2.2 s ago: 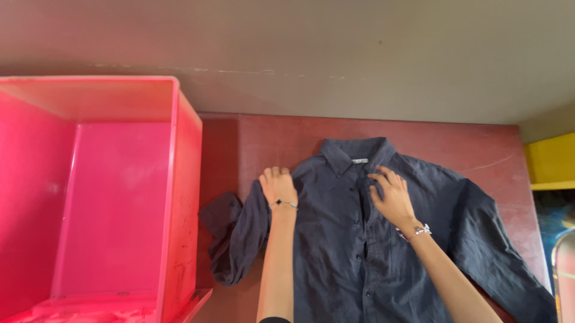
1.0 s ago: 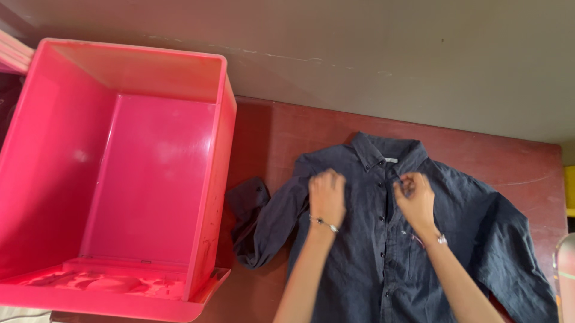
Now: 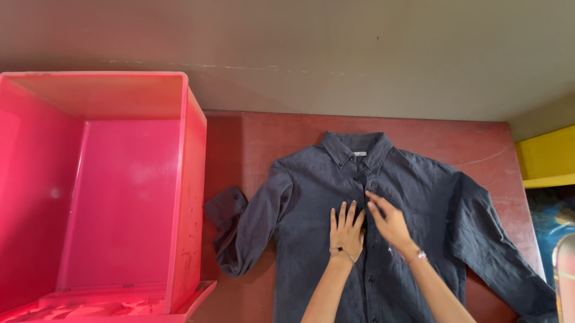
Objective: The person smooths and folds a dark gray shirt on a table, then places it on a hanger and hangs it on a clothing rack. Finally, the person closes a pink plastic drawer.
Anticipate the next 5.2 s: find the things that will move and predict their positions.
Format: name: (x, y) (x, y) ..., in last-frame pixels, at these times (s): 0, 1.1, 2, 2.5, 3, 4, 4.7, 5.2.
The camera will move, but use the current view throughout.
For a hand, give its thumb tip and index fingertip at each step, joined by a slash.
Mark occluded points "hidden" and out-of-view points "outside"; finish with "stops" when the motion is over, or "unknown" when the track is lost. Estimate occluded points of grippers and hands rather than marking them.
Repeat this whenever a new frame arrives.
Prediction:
dark gray button-up shirt: (370, 244) (353, 259) (363, 255) (368, 259) (372, 255) (366, 248) (367, 247) (369, 244)
left hand: (364, 228)/(363, 209) (236, 241)/(223, 224) (252, 234)/(225, 218) (378, 256)/(387, 240) (329, 216)/(328, 200) (310, 209)/(305, 191) (310, 213)/(303, 187) (326, 181)/(326, 177)
right hand: (371, 206)/(369, 194) (335, 224)/(338, 203) (352, 224)/(351, 216) (403, 224)/(379, 212) (447, 255)/(445, 245) (488, 277)/(475, 279) (485, 278)/(474, 275) (492, 285)/(494, 277)

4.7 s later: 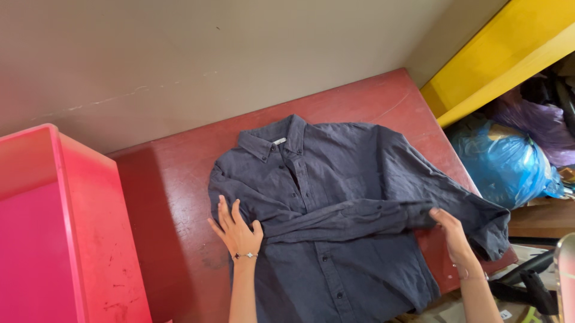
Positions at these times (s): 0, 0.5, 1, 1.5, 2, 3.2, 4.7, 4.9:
left hand: (254, 221)/(236, 200) (254, 185)/(254, 181) (250, 205)/(242, 198) (219, 215)/(216, 213) (257, 236)/(252, 237) (246, 199)/(247, 197) (277, 196)/(270, 183) (301, 209)/(287, 187)
right hand: (434, 211)/(426, 212) (441, 215)/(440, 206) (430, 217)/(432, 223) (434, 204)/(429, 201) (425, 206)/(424, 199) (401, 204)/(402, 200) (388, 195)/(394, 179) (353, 216)/(357, 193)

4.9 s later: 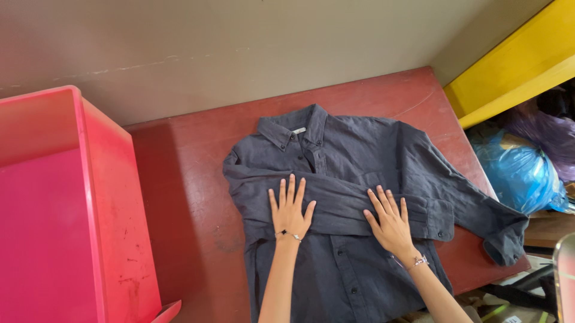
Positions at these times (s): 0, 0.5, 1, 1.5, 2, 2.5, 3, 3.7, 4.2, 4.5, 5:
dark gray button-up shirt: (334, 223) (330, 222) (330, 220) (330, 218) (326, 215) (331, 222) (332, 223) (331, 224) (330, 231) (322, 241) (320, 234)
left hand: (314, 201)/(302, 177) (281, 193)/(253, 176) (234, 174)/(236, 163) (227, 161)/(220, 156) (276, 191)/(263, 173) (275, 193)/(261, 173) (276, 192)/(263, 172) (276, 192)/(261, 175) (340, 234)/(332, 194) (231, 246)/(211, 220) (245, 227)/(226, 218)
right hand: (365, 212)/(371, 190) (390, 209)/(404, 187) (326, 190)/(324, 171) (298, 182)/(289, 175) (293, 207)/(290, 184) (353, 217)/(354, 193) (382, 221)/(386, 197) (421, 217)/(442, 214) (365, 207)/(355, 197) (323, 210)/(323, 193) (277, 221)/(275, 210)

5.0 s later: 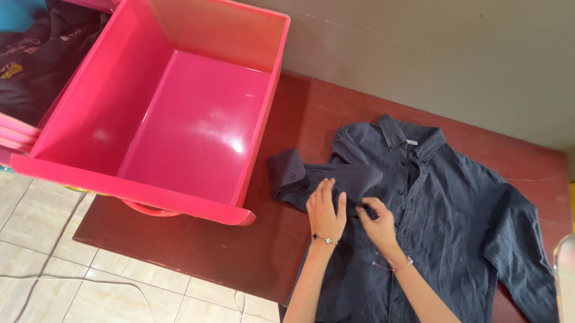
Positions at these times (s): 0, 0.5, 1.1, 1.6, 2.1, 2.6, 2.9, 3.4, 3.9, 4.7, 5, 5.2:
left hand: (344, 194)/(332, 179) (304, 182)/(294, 168) (361, 212)/(354, 188) (366, 206)/(360, 182) (366, 204)/(359, 180) (396, 227)/(399, 219) (395, 222)/(395, 220) (390, 223)/(394, 221) (399, 227)/(393, 225) (393, 222)/(391, 219) stops
right hand: (358, 209)/(361, 199) (388, 208)/(395, 191) (398, 223)/(413, 204) (401, 217)/(418, 198) (418, 215)/(421, 208) (404, 232)/(408, 228) (410, 231)/(410, 233) (407, 228)/(405, 224) (403, 236)/(401, 231) (401, 230)/(400, 226) stops

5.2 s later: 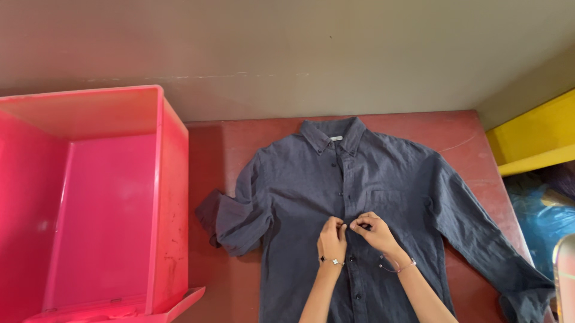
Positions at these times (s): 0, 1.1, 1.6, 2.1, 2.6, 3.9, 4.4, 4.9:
left hand: (344, 225)/(340, 224) (338, 199)/(338, 196) (340, 195)/(342, 192) (339, 196)/(341, 193) (341, 198)/(343, 194) (341, 197)/(338, 197) (340, 196)/(333, 196) (326, 217)/(317, 196)
right hand: (354, 226)/(353, 224) (347, 204)/(350, 196) (355, 199)/(354, 195) (356, 197)/(354, 194) (354, 199)/(352, 195) (347, 202)/(347, 199) (347, 202)/(347, 200) (349, 217)/(354, 194)

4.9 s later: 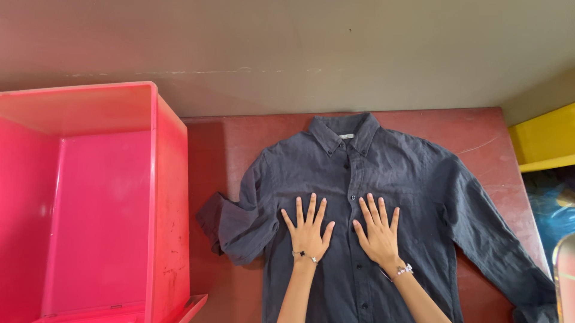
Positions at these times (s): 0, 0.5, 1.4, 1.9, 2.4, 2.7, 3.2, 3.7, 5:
left hand: (331, 223)/(322, 200) (350, 200)/(346, 197) (367, 251)/(349, 224) (328, 267)/(303, 245) (315, 310)/(295, 281) (288, 321)/(270, 297) outside outside outside
right hand: (355, 223)/(362, 198) (346, 240)/(352, 213) (367, 253)/(372, 230) (379, 263)/(387, 241) outside/(428, 300) outside outside outside outside

